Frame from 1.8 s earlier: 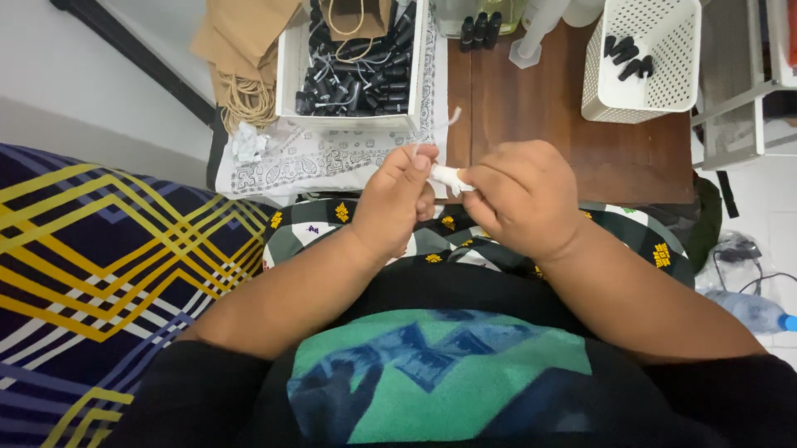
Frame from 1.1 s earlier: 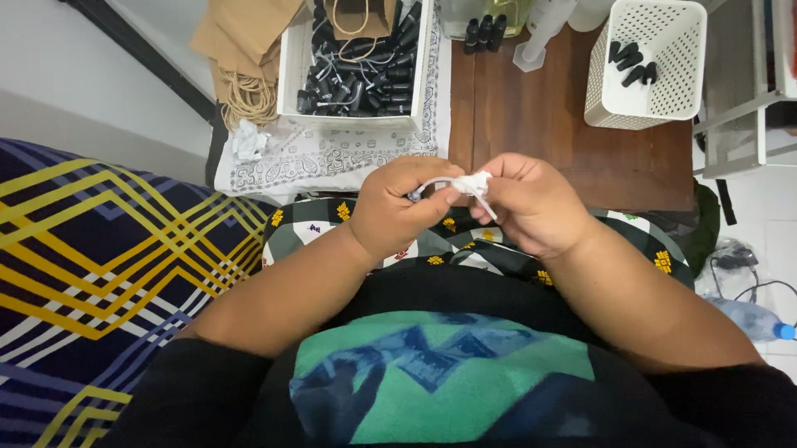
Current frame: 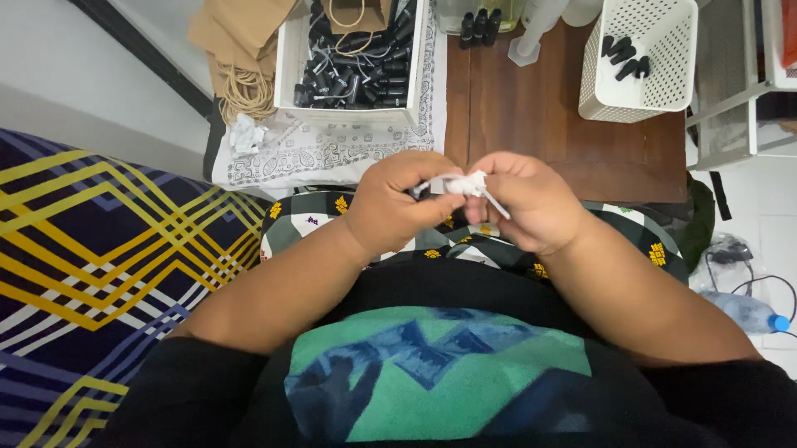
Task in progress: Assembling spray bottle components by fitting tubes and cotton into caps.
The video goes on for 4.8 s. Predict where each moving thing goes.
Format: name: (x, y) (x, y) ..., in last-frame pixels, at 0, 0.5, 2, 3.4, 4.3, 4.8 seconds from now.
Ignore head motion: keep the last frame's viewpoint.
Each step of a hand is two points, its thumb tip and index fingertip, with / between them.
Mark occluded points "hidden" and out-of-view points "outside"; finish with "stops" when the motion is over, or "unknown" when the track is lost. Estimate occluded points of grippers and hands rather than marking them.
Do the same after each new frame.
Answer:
black spray pump with dip tube: (418, 190) (415, 168) (420, 162) (426, 155) stops
white cotton wad: (467, 184) (482, 168) (460, 165) (458, 174) (459, 167) (456, 165)
left hand: (466, 197)/(461, 175) (437, 174)/(448, 145) (438, 168)/(442, 157) (431, 157)/(448, 152) (435, 159)/(453, 148) (429, 160)/(448, 158)
right hand: (478, 184)/(472, 181) (485, 170)/(490, 162) (461, 176)/(460, 148) (465, 180)/(460, 169) (464, 172)/(457, 164) (465, 171)/(458, 169)

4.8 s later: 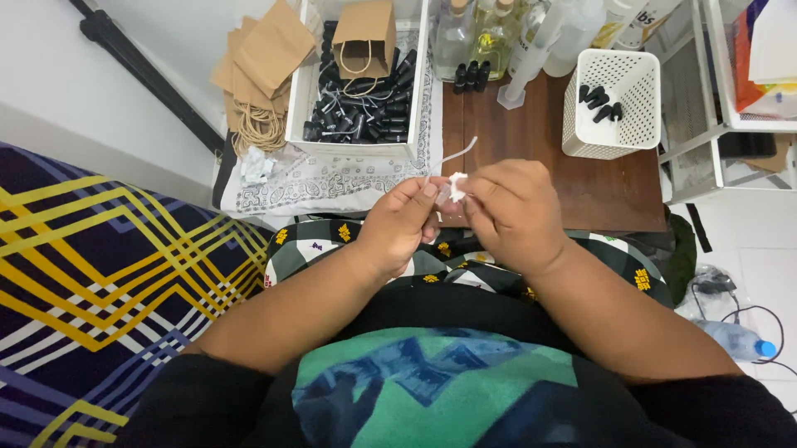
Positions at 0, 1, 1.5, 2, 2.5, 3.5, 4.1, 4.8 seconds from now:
black spray pump with dip tube: (426, 182) (423, 194) (424, 190) (445, 182) (433, 167) (444, 166) (465, 165) (453, 231)
white cotton wad: (457, 187) (447, 209) (471, 203) (481, 191) (616, 91) (606, 81) (566, 154) (476, 199)
small clear plastic cap: (445, 194) (437, 206) (445, 200) (461, 193) (608, 93) hidden hidden hidden
left hand: (430, 185)/(448, 184) (433, 190)/(444, 181) (435, 189)/(443, 187) (444, 182)/(452, 185) (438, 168)/(444, 160) (438, 152)/(444, 158) (457, 168)/(466, 154) (456, 205)/(470, 215)
right hand: (464, 192)/(459, 190) (450, 211)/(444, 202) (465, 208)/(457, 188) (465, 197)/(464, 184) (612, 91)/(621, 89) (595, 81)/(600, 79) (571, 140)/(560, 120) (475, 203)/(483, 178)

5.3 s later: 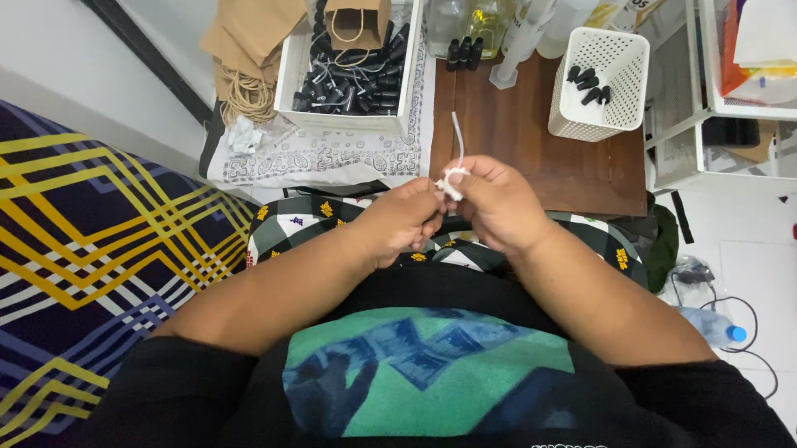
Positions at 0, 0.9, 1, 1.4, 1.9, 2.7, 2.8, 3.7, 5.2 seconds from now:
black spray pump with dip tube: (442, 199) (427, 188) (433, 191) (442, 192) (469, 166) (467, 165) (466, 168) (464, 168) (448, 189)
white cotton wad: (452, 183) (456, 201) (454, 202) (453, 202) (475, 180) (474, 179) (473, 182) (473, 181) (458, 195)
left hand: (443, 198)/(447, 207) (421, 176)/(443, 171) (425, 180)/(441, 173) (438, 181)/(433, 180) (432, 188)/(431, 185) (432, 188)/(431, 184) (431, 189)/(431, 184) (432, 188)/(431, 184) (437, 185)/(440, 187)
right hand: (444, 177)/(442, 169) (419, 236)/(424, 166) (414, 222)/(420, 161) (420, 215)/(419, 176) (447, 176)/(453, 155) (447, 171)/(450, 156) (443, 174)/(449, 158) (445, 172)/(446, 162) (424, 205)/(430, 187)

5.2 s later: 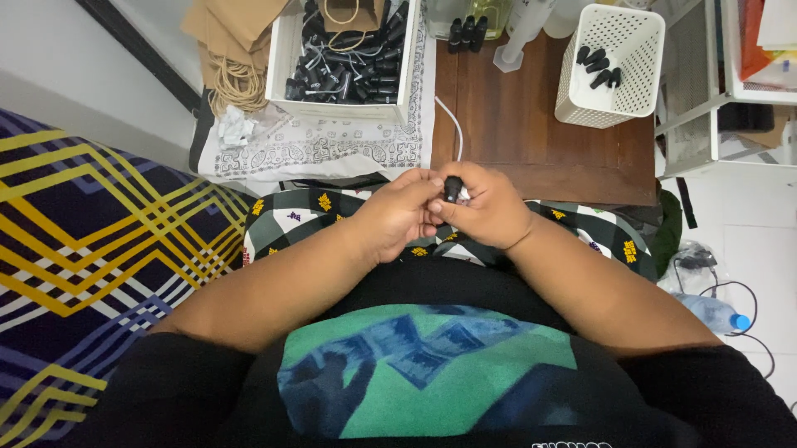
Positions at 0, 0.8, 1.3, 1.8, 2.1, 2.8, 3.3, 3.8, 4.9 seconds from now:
black spray pump with dip tube: (453, 185) (443, 184) (431, 168) (442, 178) (435, 178) (449, 178) (454, 186) (452, 194) (440, 187)
white cotton wad: (464, 193) (466, 163) (464, 157) (448, 163) (445, 169) (454, 156) (476, 141) (524, 109) (457, 173)
left hand: (442, 181)/(444, 183) (439, 182)/(449, 172) (426, 171)/(429, 161) (435, 176)/(432, 156) (428, 167)/(434, 160) (447, 178)/(446, 171) (448, 187)/(459, 176) (446, 195)/(458, 185) (442, 197)/(443, 178)
right hand: (428, 204)/(435, 185) (453, 166)/(472, 148) (457, 165)/(463, 153) (455, 178)/(447, 156) (449, 183)/(447, 160) (452, 159)/(457, 171) (478, 147)/(482, 161) (526, 118)/(522, 130) (450, 181)/(449, 177)

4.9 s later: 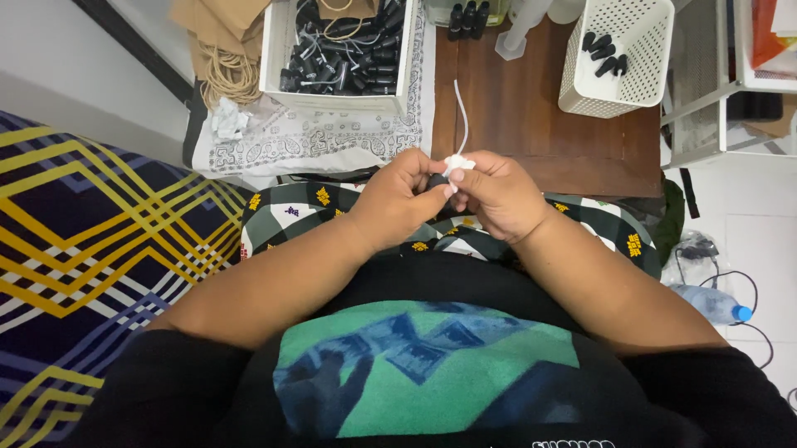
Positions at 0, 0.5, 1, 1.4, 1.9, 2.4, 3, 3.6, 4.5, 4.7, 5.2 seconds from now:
black spray pump with dip tube: (440, 180) (442, 190) (444, 183) (464, 188) (470, 190) (481, 166) (477, 172) (465, 162) (466, 166) stops
white cotton wad: (457, 165) (485, 149) (490, 166) (491, 176) (504, 169) (512, 158) (513, 159) (507, 162) stops
left hand: (443, 191)/(443, 172) (440, 195)/(447, 186) (439, 184)/(442, 182) (460, 172)/(465, 187) (476, 172)/(489, 182) (475, 159)/(499, 154) (486, 193)/(496, 164) (463, 163)/(478, 153) stops
right hand: (450, 175)/(449, 170) (492, 147)/(481, 144) (494, 136)/(486, 156) (486, 152)/(481, 140) (498, 148)/(493, 133) (506, 140)/(505, 126) (510, 135)/(518, 116) (503, 139)/(508, 120) stops

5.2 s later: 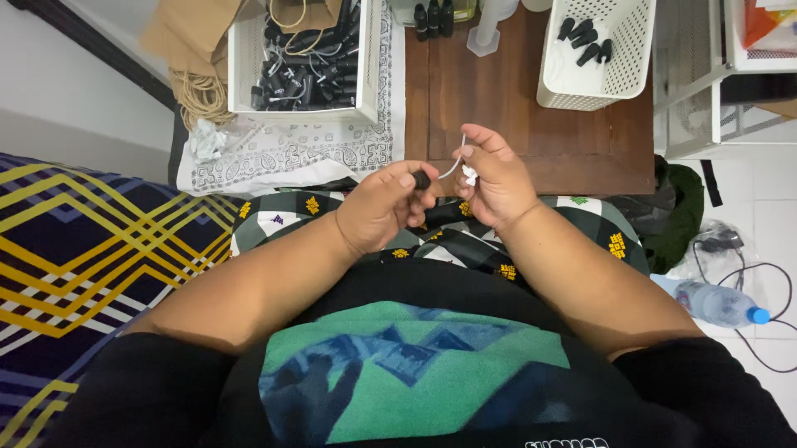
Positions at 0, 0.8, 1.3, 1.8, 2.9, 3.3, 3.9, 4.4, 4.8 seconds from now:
black spray pump with dip tube: (423, 180) (421, 182) (424, 183) (425, 184) (420, 205) (418, 202) (407, 200) (401, 185) (397, 192)
white cotton wad: (470, 175) (467, 178) (468, 176) (467, 176) (430, 176) (450, 154) (484, 136) (449, 195) (434, 195)
left hand: (413, 177)/(435, 170) (413, 180)/(432, 174) (418, 182)/(433, 175) (416, 185)/(434, 180) (419, 201)/(430, 195) (415, 209)/(424, 199) (405, 207)/(413, 200) (406, 196)/(408, 181) (396, 197)/(403, 194)
right hand: (462, 150)/(467, 129) (461, 154)/(463, 128) (462, 154)/(462, 129) (461, 154)/(463, 130) (426, 192)/(428, 176) (445, 168)/(448, 160) (481, 149)/(485, 126) (437, 176)/(427, 169) (416, 168)/(421, 171)

